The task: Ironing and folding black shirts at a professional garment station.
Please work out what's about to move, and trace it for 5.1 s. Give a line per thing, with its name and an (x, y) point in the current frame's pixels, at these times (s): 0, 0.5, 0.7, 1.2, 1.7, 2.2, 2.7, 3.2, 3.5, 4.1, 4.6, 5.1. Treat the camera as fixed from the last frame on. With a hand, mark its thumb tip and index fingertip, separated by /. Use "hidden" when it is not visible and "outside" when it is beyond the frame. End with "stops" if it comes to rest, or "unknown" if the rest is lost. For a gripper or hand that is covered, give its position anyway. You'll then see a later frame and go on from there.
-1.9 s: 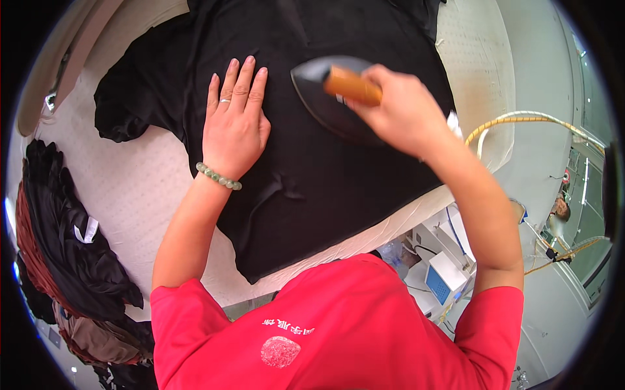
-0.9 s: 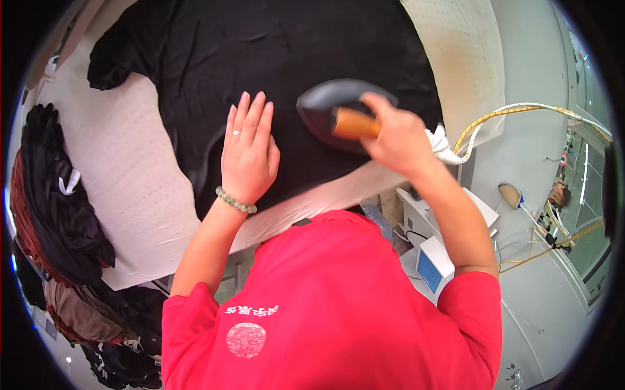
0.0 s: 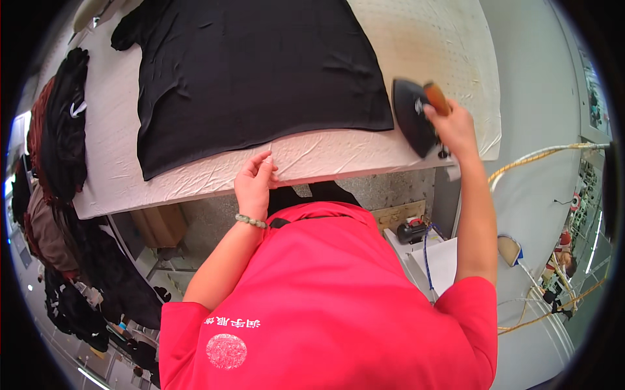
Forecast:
steam iron with wooden handle: (420, 115) (426, 93) (426, 93) (424, 93) (423, 87) (383, 147) (312, 141) (301, 148) (270, 151) (186, 171) (207, 164) (288, 158)
black short-sleeved shirt: (254, 66) (254, 66) (259, 56) (256, 78) (256, 78) (256, 78) (256, 78) (256, 78) (256, 78) (256, 78) (256, 78) (255, 87)
left hand: (267, 159)/(268, 153) (281, 158)/(271, 128) (282, 157)/(268, 126) (271, 163)/(255, 136) (231, 153)/(235, 152) (245, 137)/(250, 146) (247, 137)/(252, 146) (176, 163)/(171, 166) (155, 168)/(148, 169) (157, 177)/(153, 177) (157, 176)/(148, 174) (157, 156)/(146, 156)
right hand: (426, 108)/(435, 105) (396, 112)/(403, 111) (381, 118)/(383, 126) (433, 96)/(449, 87) (425, 93)/(432, 94) (394, 149)/(403, 135) (325, 144)/(337, 127) (301, 157)/(315, 131) (270, 164)/(285, 136) (177, 192)/(194, 162) (204, 189)/(214, 165) (282, 166)/(298, 141)

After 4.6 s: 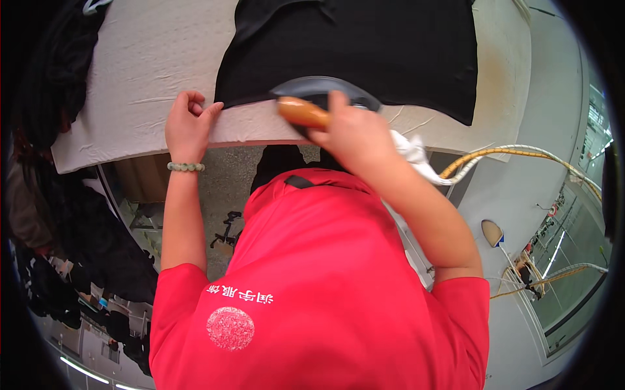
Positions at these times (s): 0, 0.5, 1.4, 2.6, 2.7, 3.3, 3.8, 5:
steam iron with wooden handle: (320, 105) (399, 123) (374, 70) (458, 50) (447, 33) outside (452, 42) (419, 7)
black short-sleeved shirt: (356, 41) (356, 40) (346, 22) (357, 11) (354, 12) (348, 7) (355, 13) (361, 3)
left hand: (217, 106)/(201, 102) (236, 78)/(217, 75) (218, 69)/(217, 82) outside/(220, 14) (236, 0)/(232, 15) outside/(225, 8) (216, 9)/(213, 18) outside
right hand: (320, 134)/(341, 109) (408, 131)/(422, 114) (373, 99)/(390, 71) (470, 51)/(477, 41) (457, 36)/(462, 24) outside (467, 42)/(474, 38) (444, 12)/outside

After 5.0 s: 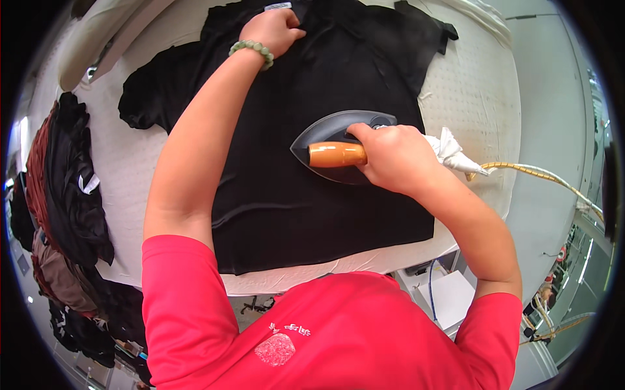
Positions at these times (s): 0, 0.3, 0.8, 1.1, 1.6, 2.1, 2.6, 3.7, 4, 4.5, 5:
steam iron with wooden handle: (342, 147) (384, 108) (476, 163) (465, 168) (469, 177) stops
black short-sleeved shirt: (303, 132) (299, 134) (313, 142) (313, 142) (321, 160) (317, 155) (321, 154) (321, 154) (323, 146) (339, 152) (331, 160)
left hand: (299, 28)/(287, 22) (275, 13)/(267, 5) (362, 249)/(370, 237) (381, 215)/(386, 200) (404, 257)/(413, 250) (410, 93)/(419, 91) (404, 89)/(408, 84) (415, 90)/(412, 82) (414, 184)/(421, 168) (411, 204)/(419, 177) (406, 221)/(416, 193)
right hand: (367, 151)/(363, 126) (401, 116)/(414, 99) (484, 157)/(488, 158) (477, 159)/(484, 158) (428, 228)/(430, 225) (419, 230)/(420, 233) (418, 234)/(421, 237) (414, 238)/(415, 244) (414, 237)/(415, 243) (414, 234)/(414, 235) (414, 235)/(414, 232)

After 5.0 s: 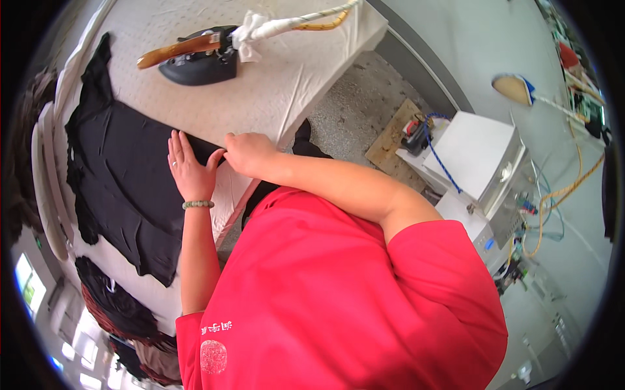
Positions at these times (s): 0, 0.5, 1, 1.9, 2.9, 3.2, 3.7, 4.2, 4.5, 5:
steam iron with wooden handle: (198, 61) (191, 72) (235, 119) (212, 127) (144, 159) (147, 143) (201, 50) (192, 67) stops
black short-sleeved shirt: (132, 180) (143, 192) (143, 192) (157, 168) (137, 181) (137, 181) (137, 181) (148, 176) (143, 185) (126, 219)
left hand: (217, 149)/(181, 131) (230, 146)/(181, 129) (230, 146)/(181, 128) (127, 89)/(123, 88) (121, 219)/(118, 216) (133, 230)/(130, 226) (155, 238)/(151, 236) (177, 275)/(173, 285) (176, 276)/(180, 280) (179, 291)/(181, 286)
right hand: (229, 154)/(235, 147) (188, 62)/(180, 45) (228, 116)/(223, 92) (203, 139)/(210, 105) (143, 166)/(141, 149) (137, 143)/(135, 126) (187, 47)/(186, 30) (219, 140)/(236, 140) (238, 118)/(252, 119) (181, 290)/(187, 290)

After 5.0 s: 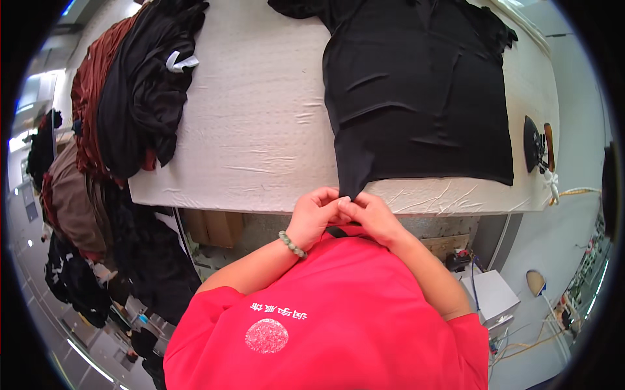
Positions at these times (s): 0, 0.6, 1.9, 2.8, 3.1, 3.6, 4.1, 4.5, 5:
black short-sleeved shirt: (415, 88) (425, 87) (407, 101) (410, 108) (425, 107) (414, 89) (410, 86) (406, 90) (422, 91)
left hand: (339, 199)/(341, 196) (338, 20)/(336, 23) (354, 35)/(343, 32) (349, 20)/(340, 21) (345, 2)/(340, 3) (352, 2)/(343, 4) (338, 29)/(335, 22) (332, 37)/(318, 39) (334, 14)/(331, 16)
right hand: (346, 203)/(339, 207) (393, 201)/(383, 207) (382, 192)/(376, 197) (391, 189)/(382, 193) (426, 194)/(415, 194) (425, 177)/(423, 174) (377, 188)/(387, 186) (375, 190)/(374, 193) (423, 192)/(417, 191)

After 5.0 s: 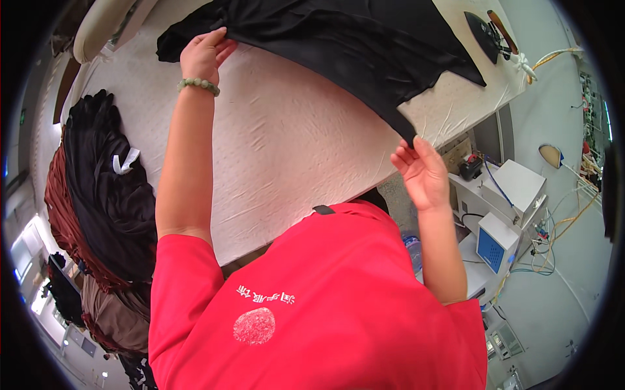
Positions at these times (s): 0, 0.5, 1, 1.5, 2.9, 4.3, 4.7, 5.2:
steam iron with wooden handle: (488, 36) (488, 36) (488, 36) (488, 36) (488, 36) (485, 49) (394, 91) (349, 153)
black short-sleeved shirt: (352, 44) (351, 56) (349, 66) (358, 55) (358, 55) (357, 46) (340, 57) (344, 62)
left hand: (223, 29)/(222, 32) (232, 25)/(221, 21) (234, 54)/(225, 52) (277, 89)/(240, 58) (311, 135)/(305, 122) (343, 177)/(338, 180) (347, 177)/(342, 180) (267, 135)/(257, 130)
right hand: (404, 147)/(398, 149) (394, 157)/(392, 165) (356, 173)/(362, 183) (294, 92)/(281, 75) (353, 161)/(343, 149) (490, 44)/(498, 53) (407, 80)/(413, 84) (353, 166)/(365, 139)

